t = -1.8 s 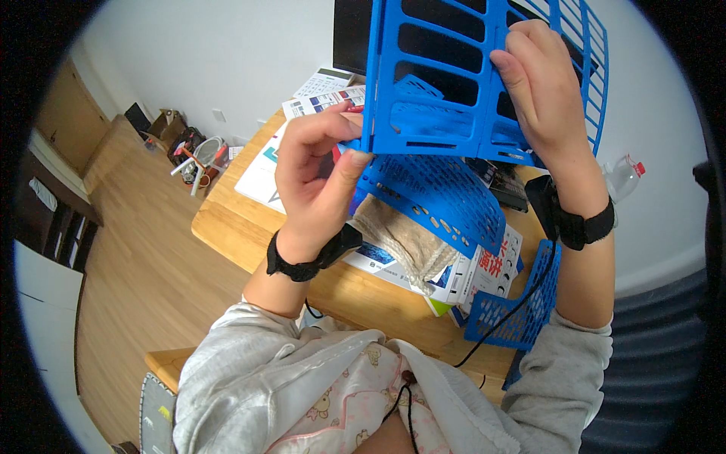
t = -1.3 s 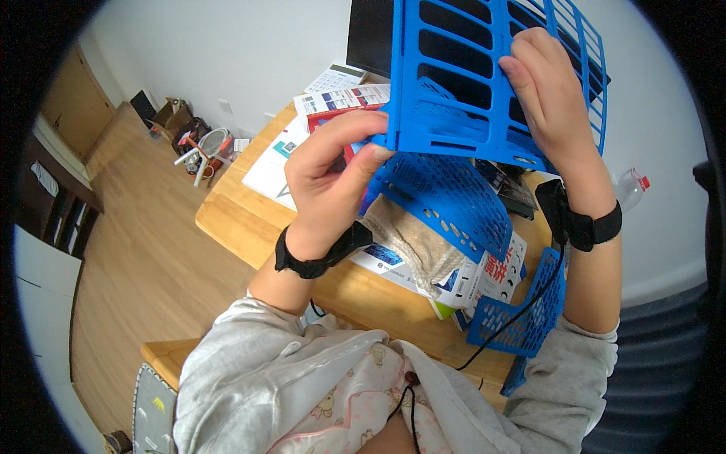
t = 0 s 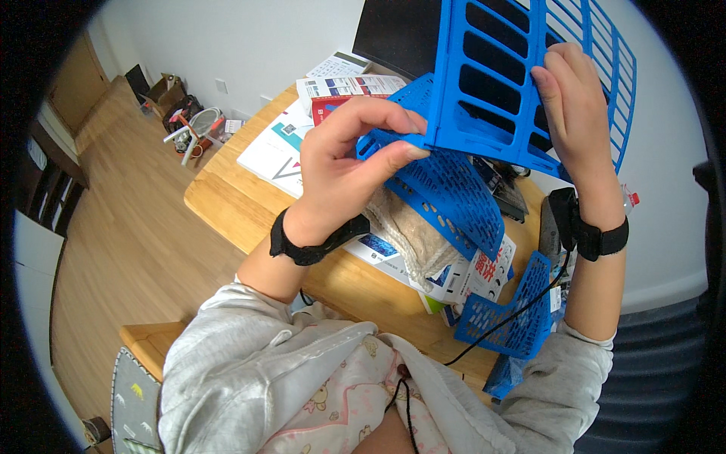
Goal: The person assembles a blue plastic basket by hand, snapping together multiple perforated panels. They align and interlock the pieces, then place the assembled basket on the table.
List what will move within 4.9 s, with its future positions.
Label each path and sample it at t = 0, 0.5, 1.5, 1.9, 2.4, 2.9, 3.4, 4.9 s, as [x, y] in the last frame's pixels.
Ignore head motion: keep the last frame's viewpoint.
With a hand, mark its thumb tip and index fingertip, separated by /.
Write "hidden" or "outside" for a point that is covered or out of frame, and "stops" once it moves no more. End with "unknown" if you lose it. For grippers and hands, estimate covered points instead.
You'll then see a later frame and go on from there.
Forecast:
large blue slotted grid panel: [535, 74] [547, 73] [556, 98] [561, 106] [558, 146] [509, 159] [496, 164] [494, 195]
blue perforated ribbed base panel: [471, 131] [479, 136] [473, 139] [474, 143] [444, 172] [458, 183] [455, 187] [458, 204]
left hand: [417, 151]/[408, 129] [421, 157]/[408, 122] [422, 170]/[449, 157] [421, 173]/[435, 154] [381, 221]/[391, 209] [380, 229]/[384, 204] [391, 225]/[393, 219] [388, 205]/[398, 223]
right hand: [535, 74]/[544, 80] [542, 75]/[555, 78] [534, 92]/[549, 90] [554, 103]/[560, 102] [518, 185]/[551, 156] [468, 203]/[498, 168] [462, 209]/[487, 183] [461, 239]/[485, 221]

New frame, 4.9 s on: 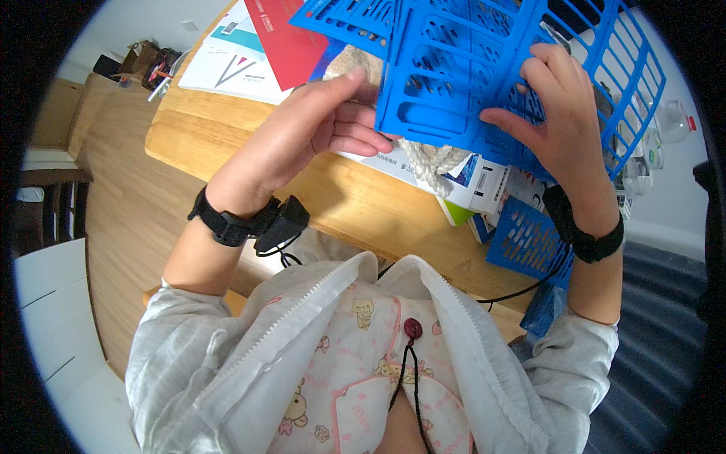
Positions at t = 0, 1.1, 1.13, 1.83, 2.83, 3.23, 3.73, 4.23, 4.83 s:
large blue slotted grid panel: [533, 51] [548, 110] [548, 110] [554, 119] [560, 112] [552, 107] [556, 96] [555, 91] [550, 90]
blue perforated ribbed base panel: [476, 62] [496, 100] [497, 100] [496, 99] [495, 92] [490, 90] [489, 91] [487, 90] [491, 95]
left hand: [355, 70]/[388, 100] [386, 119]/[393, 122] [386, 119]/[393, 122] [389, 119]/[393, 123] [404, 137]/[413, 144] [402, 136]/[402, 153] [414, 128]/[403, 157] [412, 126]/[399, 159] [403, 124]/[388, 147]
right hand: [489, 118]/[525, 89] [500, 166]/[544, 135] [500, 166]/[545, 135] [496, 170]/[544, 142] [504, 163]/[549, 138] [503, 158]/[547, 135] [504, 151]/[547, 122] stops

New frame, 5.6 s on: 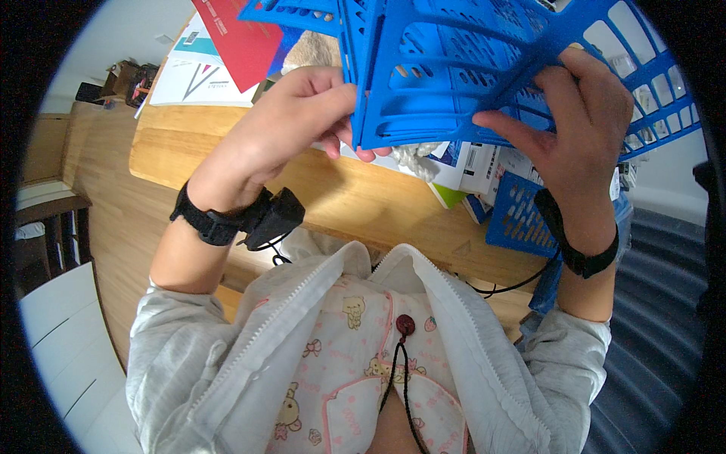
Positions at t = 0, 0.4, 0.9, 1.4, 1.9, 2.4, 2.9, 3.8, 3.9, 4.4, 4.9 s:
large blue slotted grid panel: [539, 51] [553, 32] [552, 33] [548, 32] [552, 33] [532, 52] [531, 62] outside hidden outside [490, 12]
blue perforated ribbed base panel: [459, 57] [461, 45] [464, 47] [466, 55] [488, 47] [481, 48] [499, 78] stops
left hand: [371, 92]/[372, 131] [364, 62]/[370, 102] [375, 73]/[371, 116] [373, 77]/[376, 115] [363, 98]/[365, 124] [367, 103]/[359, 135] [333, 45]/outside unknown
right hand: [489, 121]/[536, 81] [502, 109]/[553, 69] [504, 114]/[550, 65] [493, 116]/[543, 66] [490, 139]/[525, 89] [491, 158]/[515, 107] [497, 174]/[523, 130] unknown

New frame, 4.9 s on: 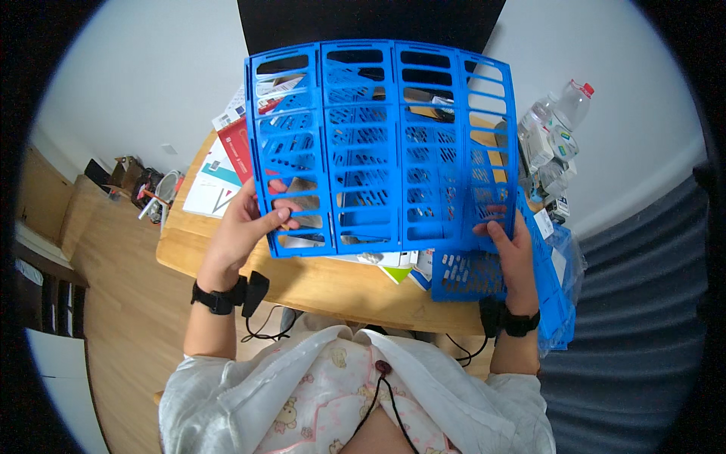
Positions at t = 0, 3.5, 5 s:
large blue slotted grid panel: [391, 148] [301, 116] [182, 140]
left hand: [285, 210]/[283, 186] [215, 199]/[198, 176] [159, 233]/[147, 226]
right hand: [491, 221]/[492, 206] [649, 296]/[677, 210] [351, 171]/[342, 146]

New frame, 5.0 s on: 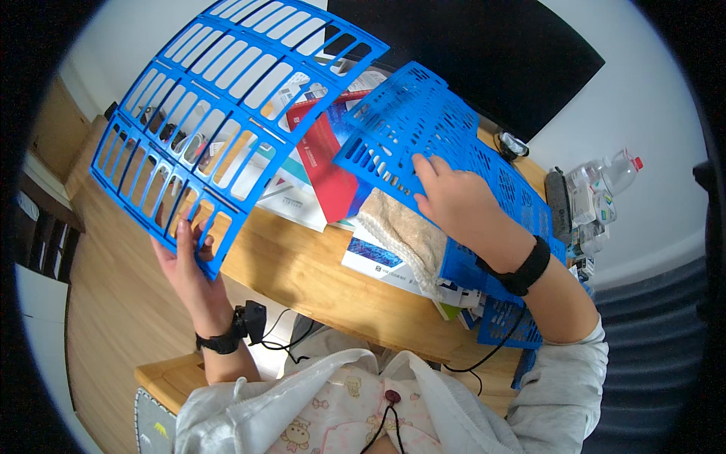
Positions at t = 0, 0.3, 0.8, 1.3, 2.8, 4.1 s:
large blue slotted grid panel: [227, 108] [239, 114] [256, 122] [263, 121] [389, 130] [416, 141]
blue L-shaped perforated divider: [408, 119] [418, 122] [435, 126] [479, 95] [542, 208] [519, 245]
left hand: [179, 222]/[163, 206] [187, 220]/[171, 203] [195, 215]/[181, 199] [208, 211]/[197, 193] [311, 195]/[299, 168] [383, 262]/[392, 225]
right hand: [424, 194]/[421, 164] [445, 184]/[441, 158] [470, 162]/[458, 135] [490, 151]/[486, 125] [579, 241]/[597, 238] [606, 246]/[600, 229]

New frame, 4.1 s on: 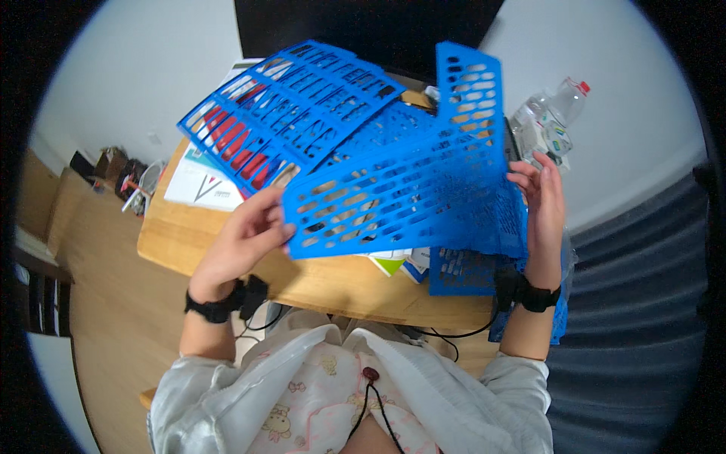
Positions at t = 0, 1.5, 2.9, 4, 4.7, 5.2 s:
large blue slotted grid panel: [293, 113] [293, 113] [288, 132] [255, 134] [299, 138] [313, 136]
blue L-shaped perforated divider: [425, 182] [390, 226] [517, 145] [314, 124] [488, 143] [527, 178]
left hand: [291, 227]/[297, 193] [255, 194]/[278, 185] [265, 221]/[274, 231] [256, 219]/[268, 221] [248, 218]/[257, 223] [299, 249]/[311, 258]
right hand: [545, 166]/[536, 152] [483, 206]/[473, 183] [513, 179]/[506, 162] [328, 128]/[318, 134] [503, 152]/[491, 138] [538, 187]/[530, 180]

